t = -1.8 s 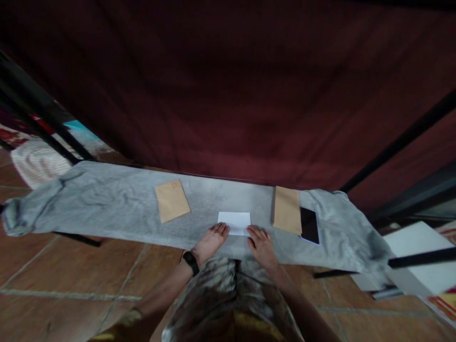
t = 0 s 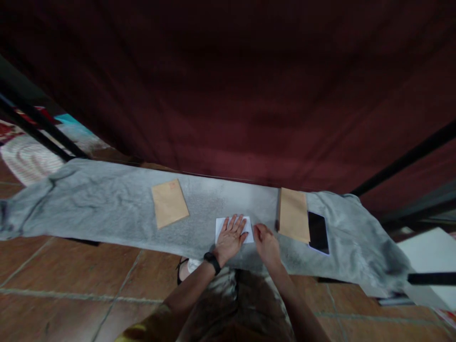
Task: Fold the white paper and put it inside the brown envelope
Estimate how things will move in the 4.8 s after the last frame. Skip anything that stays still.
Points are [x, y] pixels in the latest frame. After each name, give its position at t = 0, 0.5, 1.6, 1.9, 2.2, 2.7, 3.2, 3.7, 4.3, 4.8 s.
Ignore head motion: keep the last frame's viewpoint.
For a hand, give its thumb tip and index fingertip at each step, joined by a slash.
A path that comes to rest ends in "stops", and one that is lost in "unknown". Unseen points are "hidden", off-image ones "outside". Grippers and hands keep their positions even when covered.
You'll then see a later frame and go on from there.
white folded paper: [234, 230] [233, 230] [233, 230] [233, 230] [233, 230] [233, 230] [233, 230] [233, 230] [233, 237] [247, 226]
left hand: [245, 234]/[247, 222] [232, 234]/[230, 219] [229, 232]/[227, 219] [228, 232]/[224, 218] [229, 232]/[224, 218] [232, 231]/[228, 218] [250, 237]/[252, 226] [248, 234]/[249, 221] [233, 224]/[236, 224] [231, 217]/[231, 221]
right hand: [254, 230]/[251, 230] [243, 236]/[244, 223] [241, 231]/[243, 220] [241, 233]/[243, 221] [246, 246]/[246, 231] [249, 252]/[247, 237] [252, 258]/[248, 244] [253, 259]/[248, 245] [253, 258]/[249, 245] [250, 244]/[244, 245]

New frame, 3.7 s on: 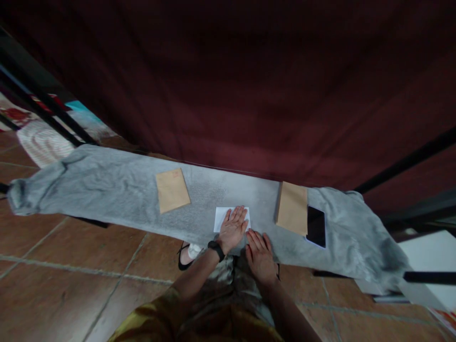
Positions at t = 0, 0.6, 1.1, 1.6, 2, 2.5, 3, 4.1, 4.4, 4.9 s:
white folded paper: [232, 219] [231, 226] [245, 216] [233, 222] stops
brown envelope: [172, 190] [172, 190] [172, 190] [172, 190] [172, 190] [172, 190] [172, 190] [201, 211] [201, 217] [210, 222]
left hand: [246, 224]/[247, 212] [232, 214]/[235, 214] [229, 206]/[230, 210] [224, 213]/[226, 213] [221, 212]/[225, 203] [234, 229]/[235, 215] [231, 230]/[232, 216] [203, 225]/[202, 224] [211, 232]/[209, 236] [220, 244]/[222, 207]
right hand: [249, 247]/[245, 234] [250, 246]/[246, 234] [247, 233]/[242, 233] [239, 233]/[234, 237] [233, 226]/[234, 213] [241, 225]/[239, 214] [234, 224]/[235, 212] [212, 220]/[209, 216] [219, 219]/[216, 218] [233, 221]/[227, 216]

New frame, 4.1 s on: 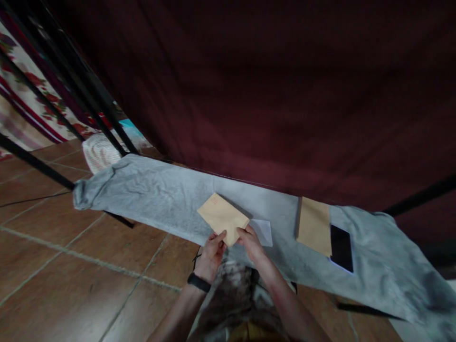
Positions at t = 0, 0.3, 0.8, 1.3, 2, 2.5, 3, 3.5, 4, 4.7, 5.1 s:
brown envelope: [224, 219] [224, 224] [233, 230] [232, 230] [236, 231] [214, 228] [208, 233] [212, 232] [220, 231] [235, 235] [237, 235]
left hand: [227, 232]/[225, 231] [234, 240]/[232, 244] [243, 253]/[246, 216] [245, 246]/[248, 218] [234, 246]/[241, 219] [212, 241]/[214, 215] [205, 247]/[205, 220] [210, 248]/[211, 219] [217, 247]/[221, 218] [231, 253]/[237, 222] [232, 251]/[240, 222]
right hand: [237, 228]/[232, 223] [243, 228]/[239, 226] [256, 230]/[250, 226] [261, 231]/[257, 229] [257, 226]/[251, 228] [264, 229]/[271, 224] [270, 226]/[271, 229] [266, 231]/[266, 230] [259, 230]/[260, 235] [261, 227]/[255, 231] [257, 233]/[257, 233]

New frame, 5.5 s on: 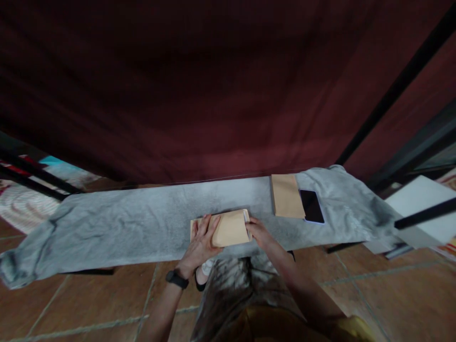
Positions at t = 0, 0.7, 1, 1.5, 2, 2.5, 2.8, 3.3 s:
brown envelope: [221, 230] [228, 215] [224, 213] stops
left hand: [220, 245]/[218, 219] [229, 233]/[223, 224] [217, 231]/[215, 218] [237, 214]/[235, 203] [234, 213]/[232, 202] [230, 216]/[228, 205] [229, 241]/[229, 227] [219, 236]/[221, 228]
right hand: [242, 225]/[240, 224] [243, 225]/[241, 222] [250, 228]/[246, 222] [242, 235]/[234, 228] [242, 236]/[234, 229] [242, 236]/[234, 229] [242, 238]/[235, 231] [232, 242]/[225, 235]

